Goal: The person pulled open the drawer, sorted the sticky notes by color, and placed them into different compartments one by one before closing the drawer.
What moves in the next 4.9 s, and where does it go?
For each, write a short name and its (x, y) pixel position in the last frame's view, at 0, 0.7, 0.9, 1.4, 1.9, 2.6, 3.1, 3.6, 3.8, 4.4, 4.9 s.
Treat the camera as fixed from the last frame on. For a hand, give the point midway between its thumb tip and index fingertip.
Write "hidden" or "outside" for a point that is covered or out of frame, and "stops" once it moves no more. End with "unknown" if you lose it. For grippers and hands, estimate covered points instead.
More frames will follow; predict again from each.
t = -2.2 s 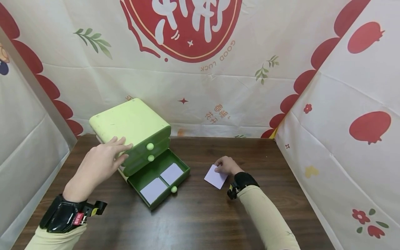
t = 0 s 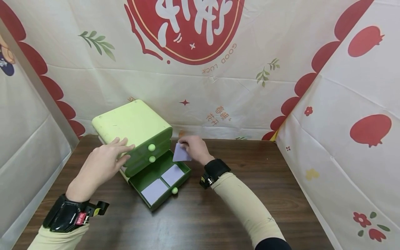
purple sticky note pad: (182, 153) (170, 173) (168, 176) (166, 178) (165, 178) (169, 173) stops
green drawer with round knob: (161, 182) (161, 182) (161, 182) (161, 182) (161, 182) (161, 182) (161, 182) (159, 180) (158, 178) (156, 176) (153, 172)
right hand: (185, 144) (171, 166) (169, 171) (170, 172) (169, 174) (179, 172) (186, 192) (180, 192) (178, 189) (173, 184) (168, 177)

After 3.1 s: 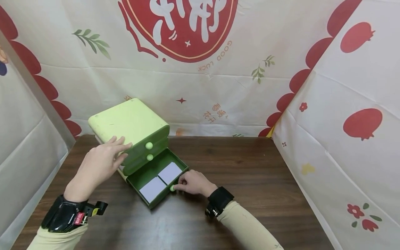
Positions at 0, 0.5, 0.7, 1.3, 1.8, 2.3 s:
green drawer with round knob: (159, 180) (157, 178) (156, 177) (154, 174) (150, 171) (149, 169)
right hand: (184, 189) (178, 189) (176, 187) (171, 182) (165, 175) (161, 171)

